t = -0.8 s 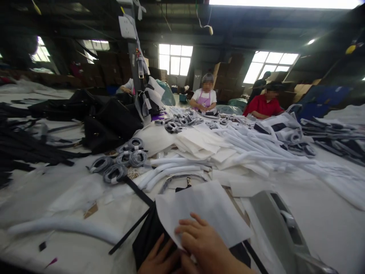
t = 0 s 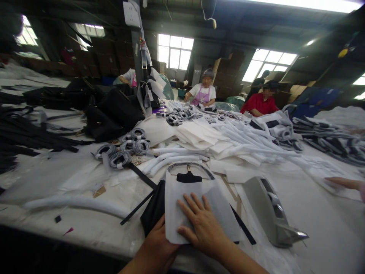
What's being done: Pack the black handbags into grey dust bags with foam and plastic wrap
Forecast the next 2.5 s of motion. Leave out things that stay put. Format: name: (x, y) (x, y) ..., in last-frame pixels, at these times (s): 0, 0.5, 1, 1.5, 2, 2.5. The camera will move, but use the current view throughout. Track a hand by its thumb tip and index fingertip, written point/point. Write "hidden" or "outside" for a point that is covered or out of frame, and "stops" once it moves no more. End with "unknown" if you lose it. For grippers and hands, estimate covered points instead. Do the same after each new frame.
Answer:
left hand: (179, 244)/(191, 232) (197, 250)/(206, 250) (184, 219)/(192, 210) (181, 224)/(190, 215) stops
right hand: (178, 230)/(177, 201) (178, 225)/(178, 200) (198, 223)/(193, 217) (197, 224)/(191, 215) (202, 224)/(191, 216) (197, 225)/(188, 217)

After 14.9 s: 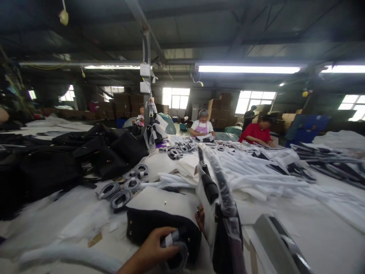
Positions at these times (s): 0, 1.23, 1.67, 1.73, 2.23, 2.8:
coiled strap in plastic wrap: (174, 253) outside outside outside (252, 249) (267, 251)
left hand: (182, 254)/(183, 237) outside unknown

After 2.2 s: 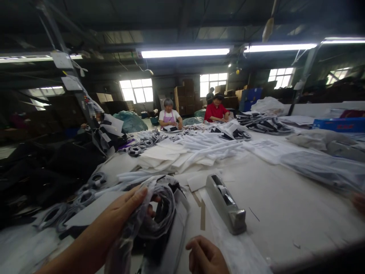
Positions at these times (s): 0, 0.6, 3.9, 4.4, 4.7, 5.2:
black handbag with wrapped handle and foam: (160, 236) (155, 238) (162, 261) (164, 253) (163, 251) (160, 252)
coiled strap in plastic wrap: (157, 209) (165, 206) hidden hidden hidden hidden
brown cardboard strip: (202, 215) hidden hidden hidden (146, 205) (146, 215)
left hand: (153, 189)/(159, 194) (156, 197)/(167, 196) (152, 224)/(160, 200) (162, 234)/(168, 206) (159, 234)/(166, 211) (144, 246)/(151, 225)
right hand: (193, 238)/(186, 246) (163, 216)/(164, 210) unknown

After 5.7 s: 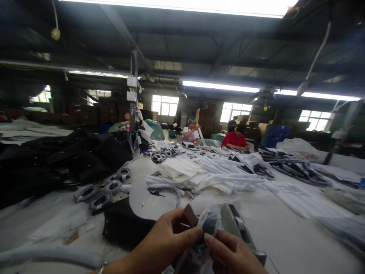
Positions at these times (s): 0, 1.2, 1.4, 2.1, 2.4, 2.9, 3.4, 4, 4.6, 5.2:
black handbag with wrapped handle and foam: (202, 245) (213, 244) (212, 249) (219, 256) (218, 256) (208, 266) (212, 255) (205, 244) (200, 244) (200, 246)
brown cardboard strip: (190, 216) (192, 221) (196, 228) (202, 240) (203, 236) (197, 230) (197, 226) (191, 220) (193, 220) (192, 223)
left hand: (207, 229)/(206, 226) (204, 230)/(195, 232) (205, 235)/(201, 232) (192, 251)/(201, 230) (196, 250)/(203, 228) (204, 232)/(197, 228) (203, 224)/(195, 220) (197, 216)/(190, 213) (197, 217)/(192, 214) (199, 224)/(194, 220)
right hand: (205, 234)/(199, 247) (209, 237)/(200, 239) (206, 231)/(201, 236) (201, 236)/(201, 243) (219, 237)/(202, 244) (205, 239)/(196, 231) (256, 230)/(255, 229) (266, 243)/(261, 246) (234, 246)/(226, 255) (201, 229)/(195, 239)

